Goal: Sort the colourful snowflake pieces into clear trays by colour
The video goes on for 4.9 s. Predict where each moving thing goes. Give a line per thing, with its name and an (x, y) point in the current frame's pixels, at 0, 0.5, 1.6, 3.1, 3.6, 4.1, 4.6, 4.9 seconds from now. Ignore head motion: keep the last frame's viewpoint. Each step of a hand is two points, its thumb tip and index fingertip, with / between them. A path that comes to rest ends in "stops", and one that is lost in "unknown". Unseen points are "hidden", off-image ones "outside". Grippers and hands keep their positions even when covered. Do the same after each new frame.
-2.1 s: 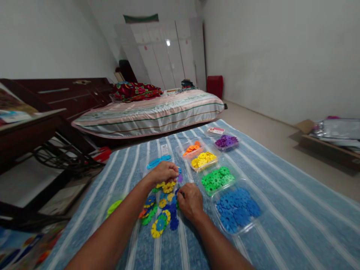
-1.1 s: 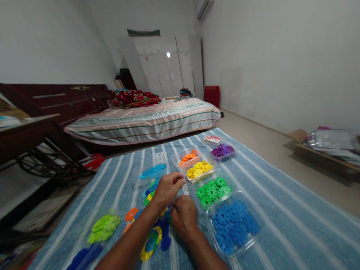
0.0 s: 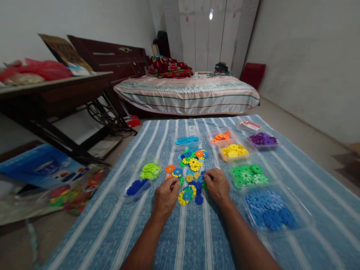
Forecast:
light blue snowflake piece: (187, 194) (187, 194) (184, 193) (185, 140) hidden hidden hidden hidden
left hand: (178, 182)/(180, 184) (191, 196)/(188, 189) (188, 197)/(188, 191) (183, 138)/(178, 136) (193, 184)/(191, 185) (192, 198)/(189, 191) (188, 198)/(185, 192) (186, 195)/(185, 192)

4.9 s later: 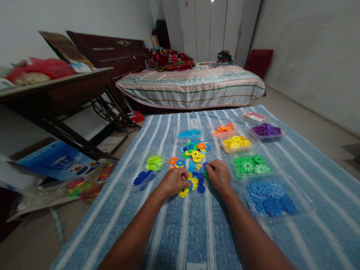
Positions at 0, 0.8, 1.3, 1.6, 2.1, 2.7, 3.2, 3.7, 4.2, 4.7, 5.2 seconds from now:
yellow snowflake piece: (183, 192) (184, 191) (193, 177) hidden hidden hidden hidden hidden hidden hidden hidden
left hand: (188, 185)/(187, 182) (183, 195)/(184, 188) (194, 177)/(193, 175) (223, 140)/(219, 135) (187, 180)/(185, 180) (184, 188)/(179, 189) (230, 156)/(226, 154) (187, 174)/(186, 177) (188, 187)/(184, 187) (191, 183)/(186, 187) (231, 184)/(232, 183)

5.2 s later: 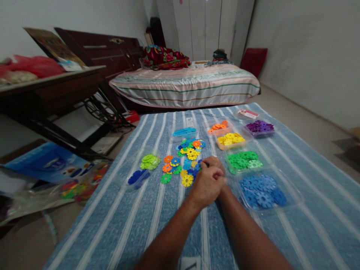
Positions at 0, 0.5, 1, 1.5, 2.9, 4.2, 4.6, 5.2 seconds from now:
yellow snowflake piece: (187, 180) (187, 180) (188, 181) (223, 132) hidden hidden hidden hidden
left hand: (224, 180)/(225, 178) (187, 182)/(186, 180) (186, 181)/(184, 185) (214, 136)/(210, 134) (189, 181)/(186, 180) (189, 180)/(188, 178) (189, 179)/(187, 179) (186, 140)/(183, 141)

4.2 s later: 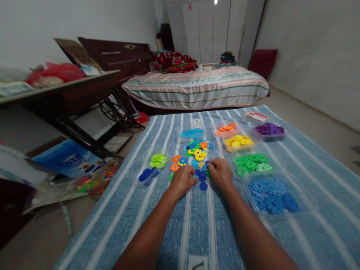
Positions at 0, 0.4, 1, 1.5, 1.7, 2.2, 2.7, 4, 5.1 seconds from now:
dark yellow snowflake piece: hidden hidden (193, 175) (193, 175) (193, 174) (192, 175) (203, 164) hidden hidden
left hand: (196, 180)/(195, 177) (197, 178)/(195, 178) (194, 140)/(192, 141) (192, 173)/(191, 174) (193, 175)/(191, 175) (192, 177)/(190, 176) (203, 161)/(202, 162) (197, 176)/(199, 172) (192, 175)/(193, 175)

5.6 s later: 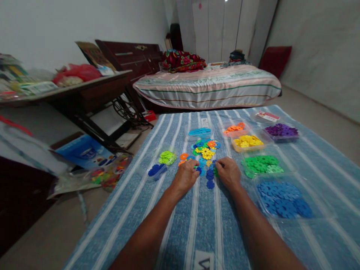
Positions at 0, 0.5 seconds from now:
dark blue snowflake piece: (198, 170) (157, 164)
left hand: (195, 172)/(200, 167) (153, 167)/(158, 165)

